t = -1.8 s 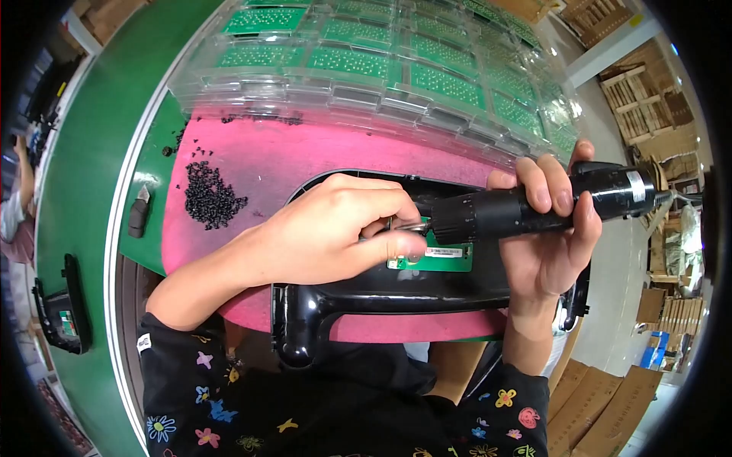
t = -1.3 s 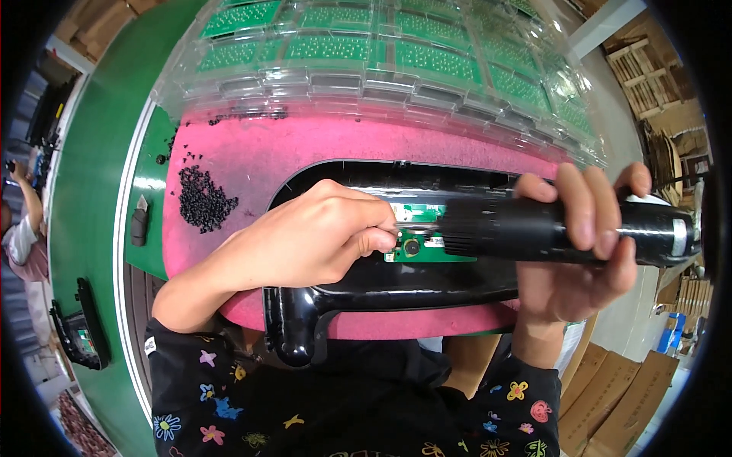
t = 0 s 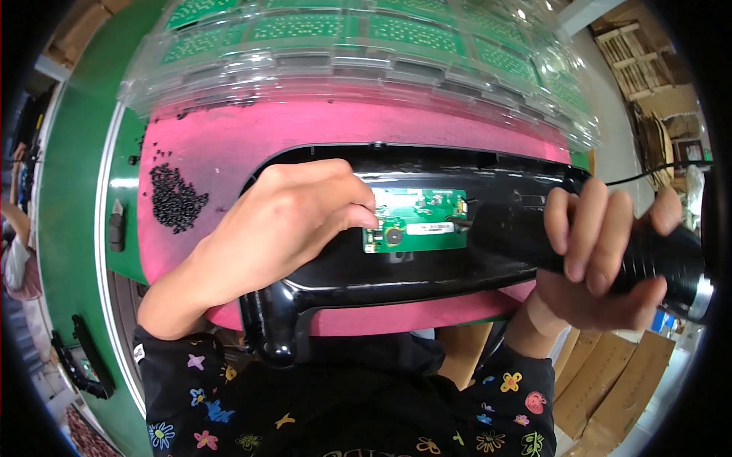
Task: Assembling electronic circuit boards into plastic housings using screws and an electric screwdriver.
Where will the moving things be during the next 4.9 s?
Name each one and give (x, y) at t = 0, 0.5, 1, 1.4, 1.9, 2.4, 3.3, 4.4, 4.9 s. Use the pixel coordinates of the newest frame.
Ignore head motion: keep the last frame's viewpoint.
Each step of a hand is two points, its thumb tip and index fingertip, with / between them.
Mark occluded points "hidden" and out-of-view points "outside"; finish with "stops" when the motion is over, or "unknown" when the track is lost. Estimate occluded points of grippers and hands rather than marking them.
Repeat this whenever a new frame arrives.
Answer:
black electric screwdriver: (583, 249) (590, 212) (588, 190) (573, 217) (546, 249) (537, 249) (521, 227) (516, 230) (519, 273)
left hand: (368, 219)/(362, 208) (367, 239)/(366, 221) (370, 245)/(359, 229) (373, 235)/(367, 220) (385, 252)/(374, 225) (380, 257)/(368, 231) (372, 184)/(347, 182) (369, 237)/(364, 206) (365, 191)/(367, 181)
right hand: (648, 311)/(666, 219) (610, 217)/(603, 153) (568, 186)/(564, 104) (634, 221)/(629, 141) (623, 303)/(639, 212) (617, 305)/(633, 212) (516, 238)/(550, 150) (620, 246)/(613, 164) (577, 315)/(594, 226)

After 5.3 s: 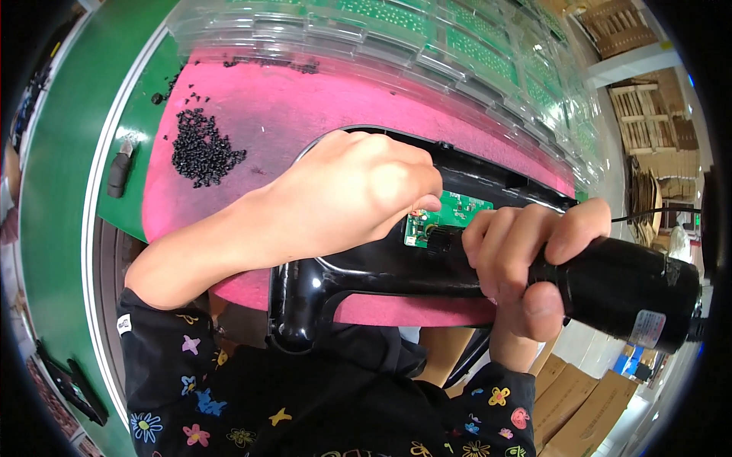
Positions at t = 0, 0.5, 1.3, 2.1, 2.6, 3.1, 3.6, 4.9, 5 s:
black electric screwdriver: (566, 274) (562, 248) (570, 268) (564, 270) (605, 281) (598, 251) (601, 256) (591, 268) (589, 263)
left hand: (417, 203)/(416, 190) (405, 219)/(409, 201) (402, 226)/(405, 206) (400, 235)/(402, 212) (414, 241)/(438, 201) (391, 237)/(421, 199) (395, 261)/(429, 195) (385, 207)/(433, 178) (386, 208)/(432, 178)
right hand: (538, 302)/(565, 233) (509, 281)/(535, 181) (484, 308)/(533, 226) (560, 317)/(597, 236) (640, 317)/(665, 257) (604, 251)/(612, 209) (603, 258)/(614, 213) (601, 287)/(622, 232) (598, 282)/(619, 228)

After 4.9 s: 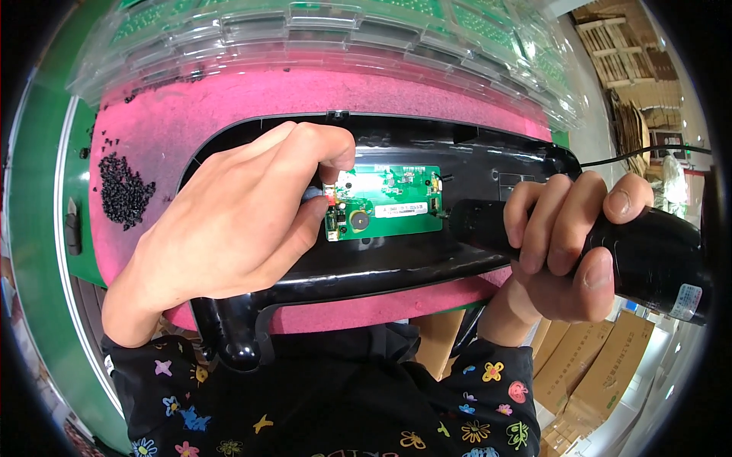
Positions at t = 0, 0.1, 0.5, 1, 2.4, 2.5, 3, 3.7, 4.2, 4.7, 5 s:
black electric screwdriver: (578, 243) (574, 238) (560, 243) (536, 272) (526, 115) stops
black plastic housing: (383, 242) (383, 242) (383, 242) (383, 242) (417, 230) (431, 214) hidden (16, 209) (24, 273) stops
green circuit board: (384, 202) (384, 202) (384, 202) (384, 202) (378, 237) (360, 220) hidden hidden (25, 283) stops
black plastic housing: hidden hidden hidden hidden hidden hidden (478, 286) (473, 284) (582, 262) (397, 206) (397, 206)
left hand: (294, 204)/(333, 159) (295, 206)/(334, 159) (318, 222)/(333, 183) (341, 248)/(337, 226) (302, 190)/(278, 172) (276, 175)/(255, 166) (30, 212)/(21, 209) unknown
right hand: (592, 281)/(621, 194) (586, 276)/(615, 187) (608, 292)/(634, 209) (582, 366)/(645, 253) (581, 207)/(595, 173) (566, 294)/(587, 300) (479, 298)/(473, 297) (456, 298)/(469, 294) (539, 305)/(546, 303) (479, 231)/(491, 222) outside

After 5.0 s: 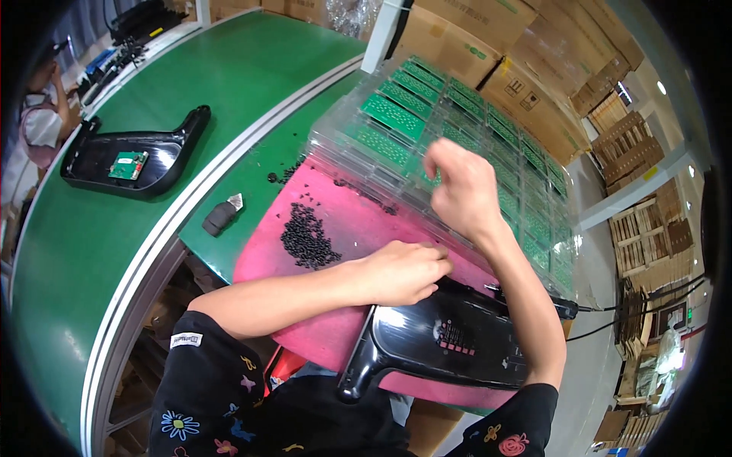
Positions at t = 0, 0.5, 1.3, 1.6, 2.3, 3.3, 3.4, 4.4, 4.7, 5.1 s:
black electric screwdriver: (549, 304) (549, 304) (549, 304) (549, 304) (549, 304) (549, 304) (549, 304) (560, 306) (550, 325) (552, 336)
green circuit board: (393, 117) (410, 107) (481, 332) (461, 351) (458, 332) stops
left hand: (432, 286)/(440, 271) (447, 287)/(449, 254) (436, 333)/(481, 298) (412, 352)/(449, 320) (412, 342)/(448, 307) (418, 261)/(435, 247) (398, 255)/(415, 242) (426, 271)/(434, 264) (477, 319)/(484, 310) (457, 329)/(461, 322)
right hand: (449, 182)/(437, 172) (418, 138)/(428, 112) (511, 335)/(513, 328) (477, 384)/(491, 345) (476, 359)/(489, 326) (532, 331)/(551, 307) (543, 330)/(562, 308) (598, 305)/(589, 280) (594, 329)/(588, 294) (598, 350)/(596, 307)

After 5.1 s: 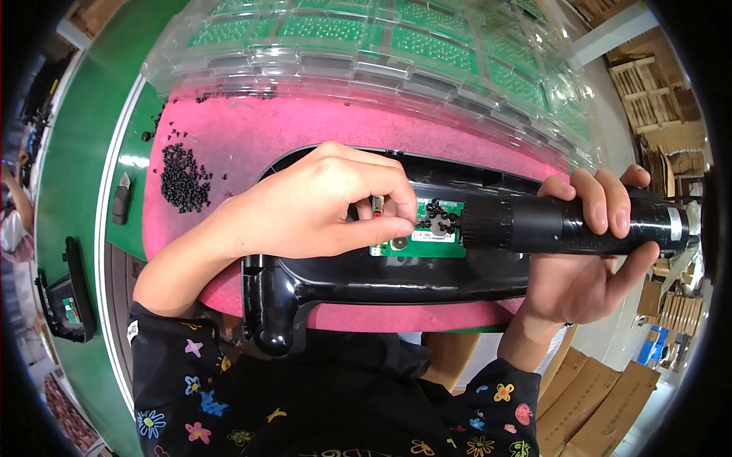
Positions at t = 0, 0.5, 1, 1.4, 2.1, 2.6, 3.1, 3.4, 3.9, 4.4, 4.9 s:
black electric screwdriver: (566, 225) (555, 236) (545, 237) (564, 240) (558, 217) (562, 193) (547, 255) (567, 267) (529, 262) (509, 242) (473, 186)
bunch of small black screws: (438, 218) (424, 235) (413, 227) (445, 223) (450, 208) (447, 210) (451, 226) (453, 235) (413, 222) (400, 206) hidden
left hand: (396, 226)/(400, 215) (391, 241)/(399, 227) (389, 233)/(403, 214) (387, 195)/(386, 183) (376, 241)/(383, 223) (380, 235)/(381, 221) (400, 243)/(397, 227) (404, 249)/(407, 233) (384, 243)/(385, 228) (380, 176)/(358, 170) (353, 190)/(358, 178)
right hand: (654, 258)/(639, 165) (647, 277)/(643, 178) (610, 306)/(634, 195) (637, 307)/(643, 213) (612, 242)/(602, 178) (580, 196)/(557, 130) (640, 285)/(640, 229) (647, 312)/(655, 255) (613, 344)/(634, 270) (572, 309)/(597, 228) (479, 218)/(476, 131)

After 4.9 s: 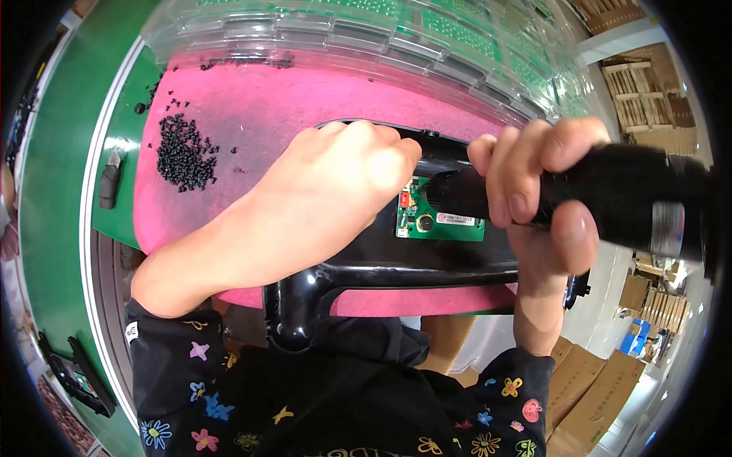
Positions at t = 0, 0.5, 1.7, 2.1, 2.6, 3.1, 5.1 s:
black electric screwdriver: (566, 194) (566, 229) (567, 277) (560, 292) (592, 292) (605, 258) (595, 254)
bunch of small black screws: hidden hidden hidden hidden (472, 229) (512, 229) (505, 229)
left hand: (391, 174)/(398, 161) (402, 198)/(401, 184) (430, 172)/(406, 164) (417, 199)/(414, 183) (431, 236)/(445, 201) (423, 170)/(425, 138) unknown
right hand: (581, 227)/(559, 140) (623, 264)/(620, 174) (570, 344)/(573, 238) (566, 372)/(588, 247) (640, 370)/(667, 295) (635, 280)/(627, 218) (632, 288)/(628, 224)

